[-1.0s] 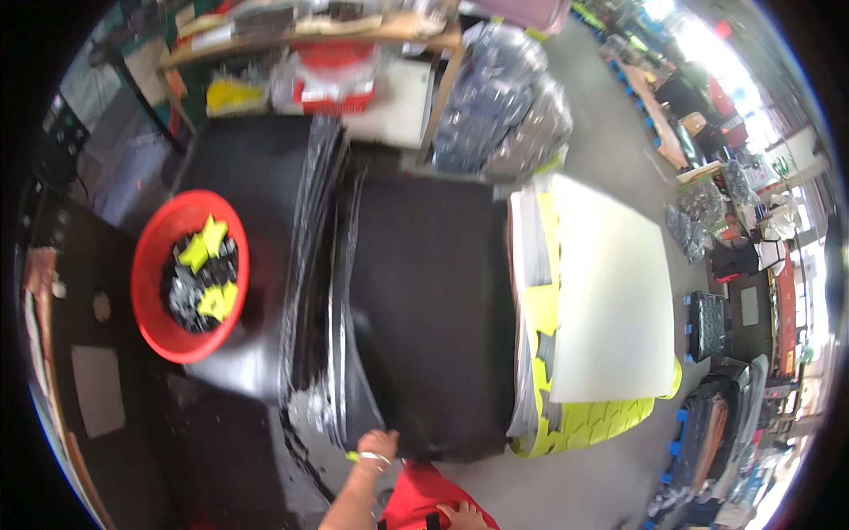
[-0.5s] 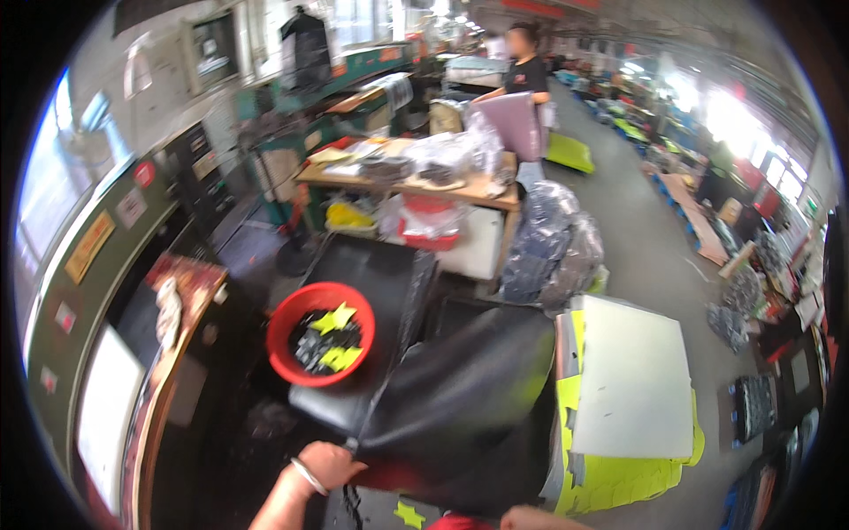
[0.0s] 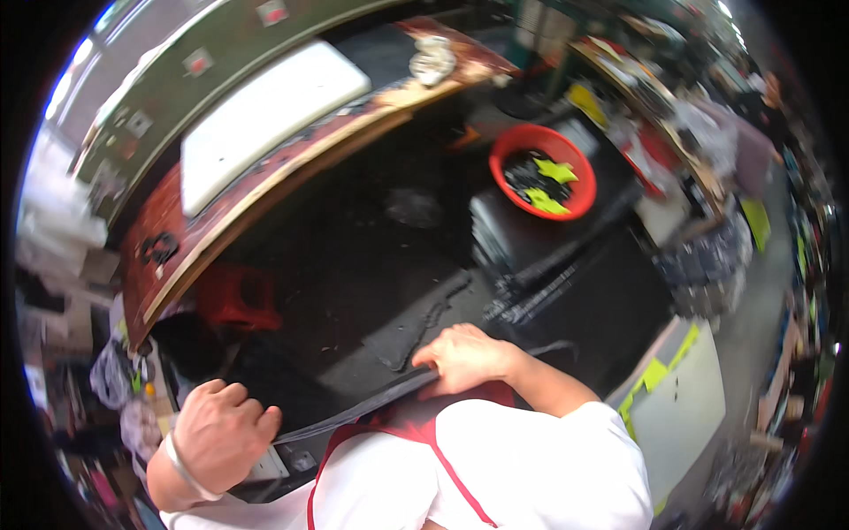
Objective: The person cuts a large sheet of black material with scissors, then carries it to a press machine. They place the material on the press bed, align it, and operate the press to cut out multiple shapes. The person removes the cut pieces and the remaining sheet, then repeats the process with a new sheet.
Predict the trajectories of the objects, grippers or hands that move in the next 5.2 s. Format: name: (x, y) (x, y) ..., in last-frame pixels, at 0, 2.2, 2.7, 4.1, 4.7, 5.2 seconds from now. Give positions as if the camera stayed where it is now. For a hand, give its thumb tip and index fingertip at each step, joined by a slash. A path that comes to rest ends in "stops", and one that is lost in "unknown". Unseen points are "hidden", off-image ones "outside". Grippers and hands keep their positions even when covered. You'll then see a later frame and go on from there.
large black sheet with silver edging: (352, 416) (286, 151) (301, 142) (301, 162) (295, 159) (297, 157)
cream sole-shaped cutting die: (431, 60) (431, 60) (431, 60) (431, 60) (426, 44) (403, 58)
left hand: (261, 435)/(261, 420) (193, 96)/(198, 77) (203, 235)/(195, 239) (196, 200)/(190, 201) stops
right hand: (424, 394)/(431, 373) (367, 134)/(368, 136) (374, 134)/(381, 131) (393, 88)/(407, 72) (433, 62)/(451, 55) (431, 53)/(415, 67)

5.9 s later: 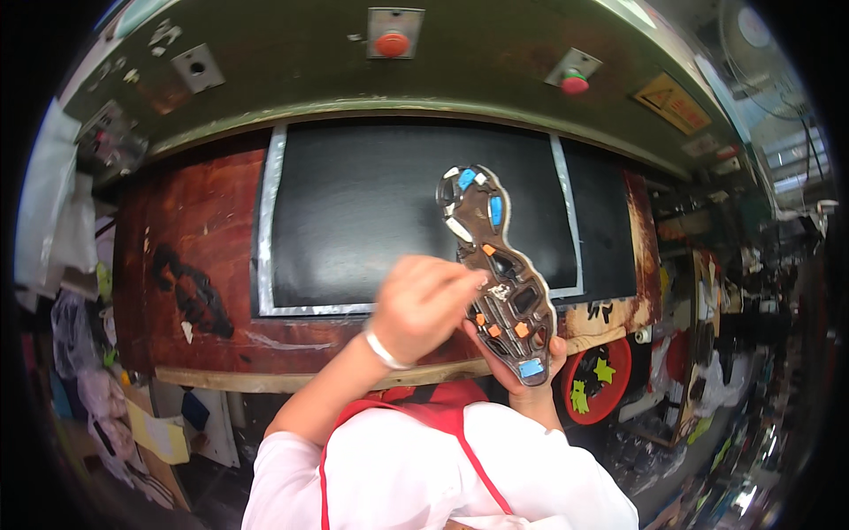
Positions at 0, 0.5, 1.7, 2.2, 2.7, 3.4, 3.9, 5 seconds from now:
large black sheet with silver edging: (414, 215) (414, 215) (414, 215) (414, 215) (406, 165) (406, 142) (411, 164) (394, 214)
cream sole-shaped cutting die: (496, 274) (434, 280) (413, 264) (308, 199) (321, 150) (321, 150) (321, 150) (388, 205)
red-brown sliding press table: (358, 342) (358, 342) (358, 342) (358, 342) (359, 274) (374, 207) (373, 260) (378, 361)
left hand: (451, 287)/(463, 270) (443, 302)/(452, 275) (306, 299)/(305, 287) (296, 274)/(279, 247) (280, 242)/(272, 217) (298, 202)/(297, 200) (303, 262)/(303, 259) (300, 295)/(293, 272)
right hand: (561, 341)/(510, 283) (517, 336)/(461, 292) (474, 327)/(438, 267) (319, 267)/(328, 214) (489, 134)/(532, 121) (504, 157)/(533, 145) (448, 219)/(451, 215) (407, 266)/(422, 216)

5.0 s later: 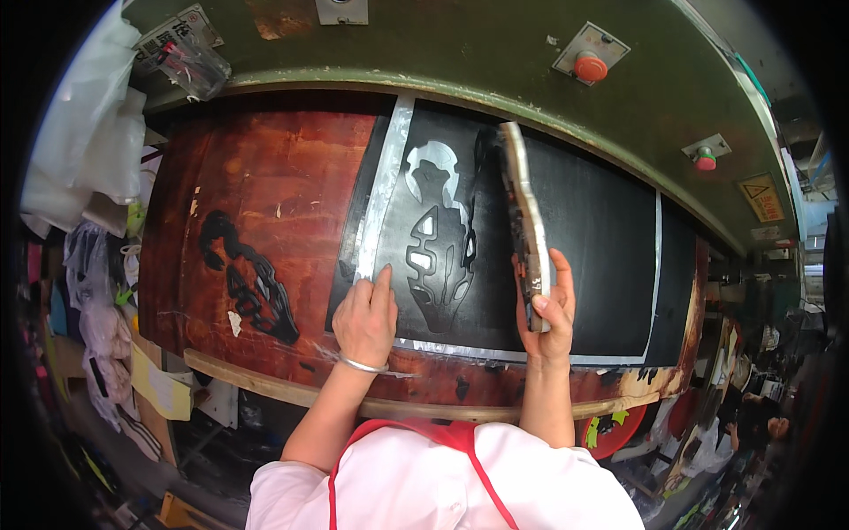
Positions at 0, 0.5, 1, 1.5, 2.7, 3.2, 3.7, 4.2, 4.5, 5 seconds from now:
large black sheet with silver edging: (524, 238) (524, 238) (532, 207) (528, 180) (526, 205) (518, 238) (518, 238) (518, 238) (523, 230) (514, 193)
cream sole-shaped cutting die: (527, 228) (538, 241) (514, 203) (508, 166) (506, 185) (546, 238) (597, 246) (588, 239) (583, 221) (578, 176)
red-brown sliding press table: (451, 384) (451, 384) (456, 341) (471, 254) (462, 313) (463, 385) (463, 385) (463, 385) (474, 364) (482, 263)
left hand: (389, 296)/(390, 269) (437, 289)/(426, 277) (422, 246)/(415, 243) (432, 229)/(430, 223) (423, 250)/(425, 236) (468, 313)/(467, 297) (508, 331)/(514, 310) (510, 314)/(508, 301) (512, 280)/(510, 270) (476, 261)/(479, 252)
right hand: (536, 299)/(551, 247) (523, 322)/(562, 277) (493, 266)/(537, 216) (687, 156)/(716, 177) (509, 237)/(549, 188) (561, 311)/(579, 247) (577, 318)/(617, 268) (560, 316)/(600, 274) (554, 283)/(594, 243) (685, 164)/(715, 179)

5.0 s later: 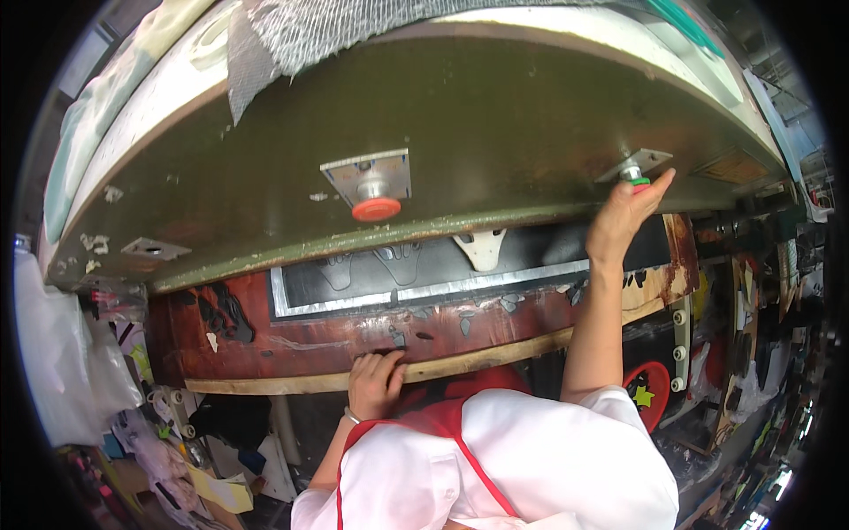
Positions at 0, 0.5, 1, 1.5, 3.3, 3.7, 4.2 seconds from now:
large black sheet with silver edging: (431, 265) (438, 249) (442, 263) (453, 327) (462, 381) (446, 409) (470, 405)
cream sole-shaped cutting die: (480, 248) (480, 248) (480, 248) (498, 309) (555, 329) stops
red-brown sliding press table: (431, 329) (436, 288) (437, 338) (450, 444) (463, 439) (475, 419) (480, 434)
left hand: (404, 362)/(403, 354) (377, 310)/(376, 306) (394, 365)/(393, 363) (434, 393)/(438, 381) (404, 456)/(404, 453) (391, 448)/(390, 445) (408, 462)/(405, 462)
right hand: (614, 186)/(665, 180) (547, 246)/(589, 226) (525, 328)/(529, 321) (492, 377)/(533, 309) (610, 370)/(654, 338) (599, 414)/(670, 404) (529, 439)/(536, 430)

